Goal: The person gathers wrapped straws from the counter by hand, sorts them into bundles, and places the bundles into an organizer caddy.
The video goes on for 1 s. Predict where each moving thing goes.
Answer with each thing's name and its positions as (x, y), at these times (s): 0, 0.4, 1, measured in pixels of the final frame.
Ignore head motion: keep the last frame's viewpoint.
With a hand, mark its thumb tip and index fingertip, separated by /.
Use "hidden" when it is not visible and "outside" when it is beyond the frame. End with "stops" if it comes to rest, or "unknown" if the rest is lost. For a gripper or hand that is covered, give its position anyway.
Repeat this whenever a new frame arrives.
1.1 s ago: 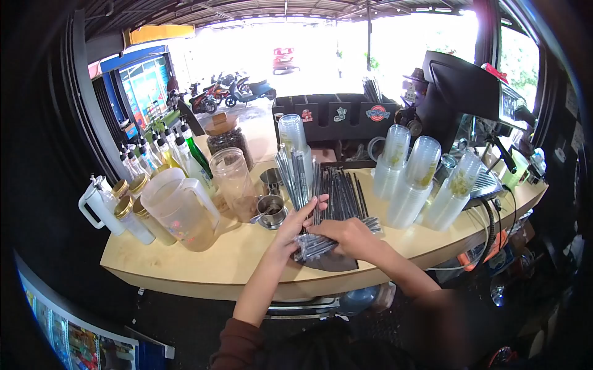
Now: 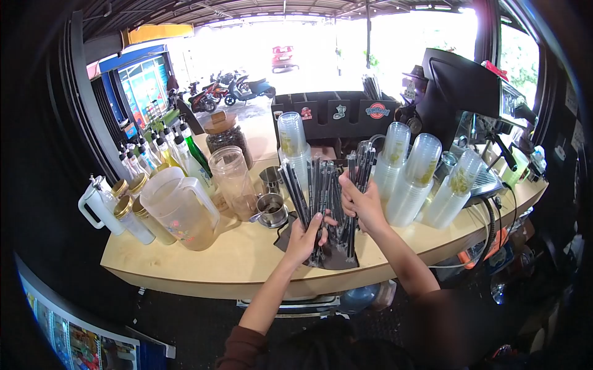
bundle of wrapped black straws: (356, 192) (348, 196) (340, 198)
right hand: (344, 178)/(342, 180) (327, 190)/(333, 189) (335, 174)/(335, 182)

